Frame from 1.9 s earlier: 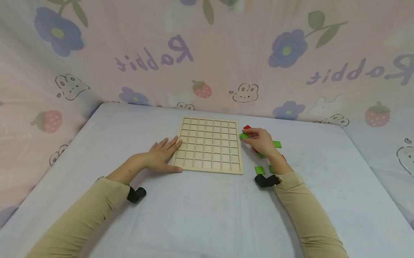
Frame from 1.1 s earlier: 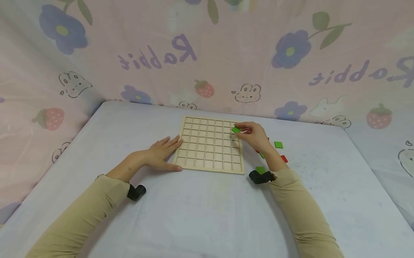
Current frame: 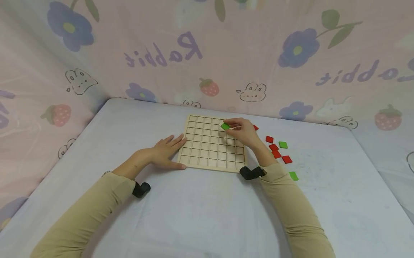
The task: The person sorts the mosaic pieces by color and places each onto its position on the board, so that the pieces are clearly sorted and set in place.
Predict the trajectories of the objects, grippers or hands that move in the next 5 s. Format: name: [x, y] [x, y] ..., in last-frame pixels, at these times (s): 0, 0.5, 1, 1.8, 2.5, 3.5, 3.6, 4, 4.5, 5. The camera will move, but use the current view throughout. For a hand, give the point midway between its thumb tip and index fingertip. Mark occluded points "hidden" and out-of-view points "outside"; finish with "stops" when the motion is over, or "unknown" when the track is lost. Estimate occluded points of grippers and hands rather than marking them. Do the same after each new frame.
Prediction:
green square mosaic tile: [225, 127] [219, 126] [212, 126] [202, 127] [194, 129] [191, 130] stops
right hand: [227, 126] [221, 125] [213, 125] [202, 127] [194, 128] [193, 129] [193, 129] [193, 130] [195, 127] [200, 126]

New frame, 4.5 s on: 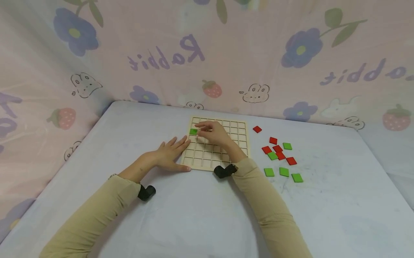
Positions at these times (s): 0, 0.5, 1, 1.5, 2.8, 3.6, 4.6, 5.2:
right hand: [197, 129] [203, 128] [211, 128] [220, 129] [243, 133] [256, 139] [271, 148] [274, 153]

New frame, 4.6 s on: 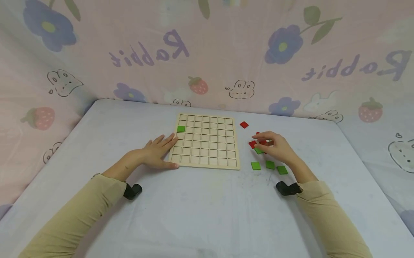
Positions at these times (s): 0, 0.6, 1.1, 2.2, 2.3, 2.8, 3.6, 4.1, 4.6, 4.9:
green square mosaic tile: [259, 150] [259, 150] [259, 150] [258, 151] [257, 150] [256, 146] [248, 139] [243, 136] [236, 135] [231, 133]
right hand: [257, 143] [260, 148] [261, 151] [260, 152] [260, 152] [258, 147] [251, 140] [246, 139] [239, 136] [234, 134]

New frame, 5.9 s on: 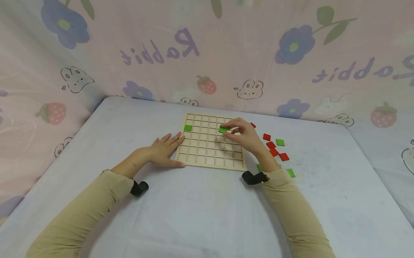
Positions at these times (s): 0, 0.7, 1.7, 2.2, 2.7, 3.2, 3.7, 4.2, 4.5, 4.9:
green square mosaic tile: [223, 130] [213, 128] [203, 127] [200, 126] [197, 128] stops
right hand: [225, 130] [215, 128] [204, 127] [201, 126] stops

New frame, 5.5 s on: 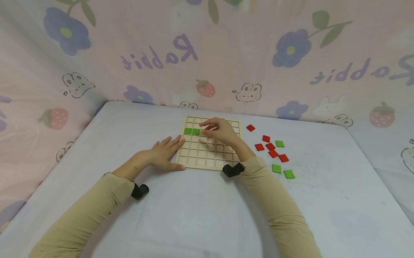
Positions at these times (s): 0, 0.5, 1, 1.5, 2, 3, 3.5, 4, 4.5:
right hand: [202, 129] [210, 129] [220, 130] [229, 132] [239, 135] [253, 143] [258, 150] [263, 157] [265, 163]

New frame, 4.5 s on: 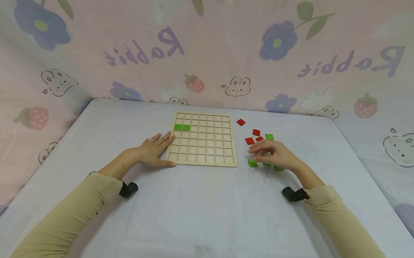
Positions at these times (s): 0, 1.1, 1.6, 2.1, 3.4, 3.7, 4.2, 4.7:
green square mosaic tile: [252, 163] [252, 164] [252, 163] [253, 161] [242, 141] [237, 139] [228, 134] [220, 130]
right hand: [254, 157] [256, 165] [255, 165] [254, 163] [245, 143] [241, 141] [231, 136] [222, 131]

